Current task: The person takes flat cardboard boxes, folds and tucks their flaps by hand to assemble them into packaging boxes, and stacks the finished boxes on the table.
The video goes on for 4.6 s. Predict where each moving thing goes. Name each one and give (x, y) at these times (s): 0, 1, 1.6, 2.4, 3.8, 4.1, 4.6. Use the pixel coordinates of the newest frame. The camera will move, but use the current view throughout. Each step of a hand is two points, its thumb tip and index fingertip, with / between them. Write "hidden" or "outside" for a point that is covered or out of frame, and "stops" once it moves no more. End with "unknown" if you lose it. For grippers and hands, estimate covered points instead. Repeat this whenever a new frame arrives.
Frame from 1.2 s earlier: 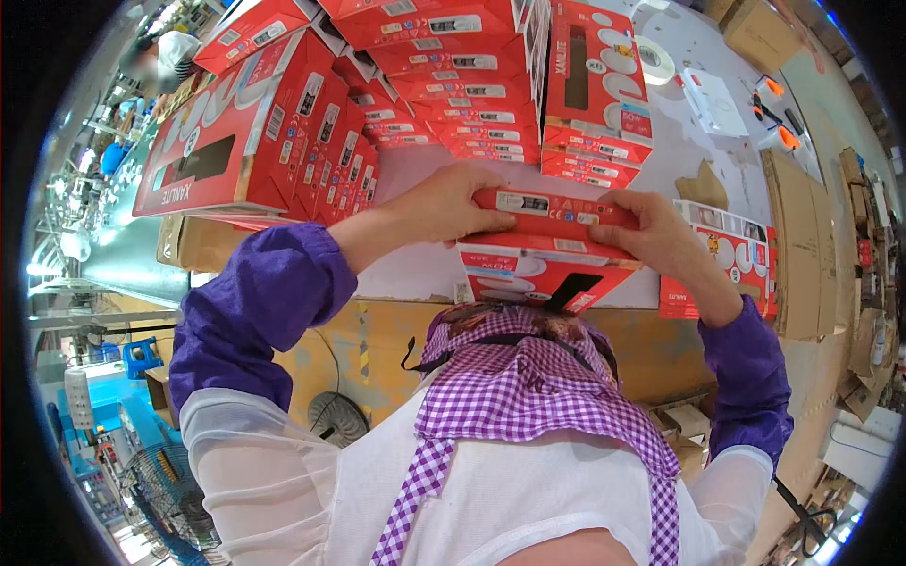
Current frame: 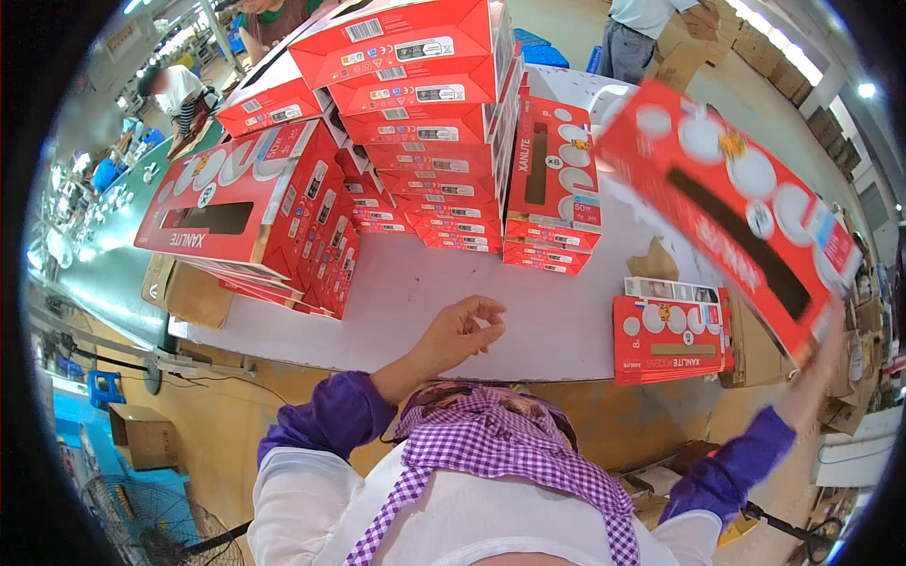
red Xanlite packaging box: (729, 219) (566, 151) stops
red Xanlite packaging box: (668, 333) (666, 347) (613, 338) (465, 341) (513, 299) (520, 306) (519, 311)
left hand: (504, 329)/(506, 311) (544, 382)/(547, 371) (621, 301)/(627, 273) (476, 341)/(489, 316) (478, 263)/(472, 232) (471, 234)/(472, 215) (465, 248)/(480, 238)
right hand: (796, 318)/(818, 288) (669, 367)/(680, 387) (576, 385)/(569, 381) (601, 332)/(593, 324) (608, 245)/(601, 229) (601, 264)/(605, 244) (594, 270)/(582, 255)

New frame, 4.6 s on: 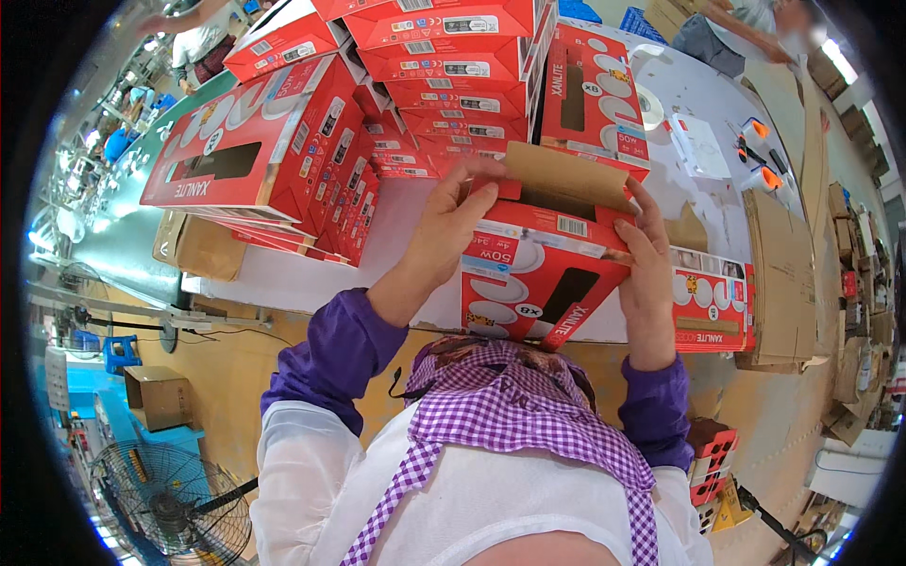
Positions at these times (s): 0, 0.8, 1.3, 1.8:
red Xanlite packaging box: (546, 258) (545, 277) (558, 289) (576, 298)
left hand: (489, 188)/(506, 178) (530, 244)/(511, 222) (529, 272)/(527, 251) (525, 311)/(539, 236)
right hand: (627, 219)/(615, 202) (596, 262)/(601, 248) (605, 274)/(611, 262) (629, 277)/(631, 275)

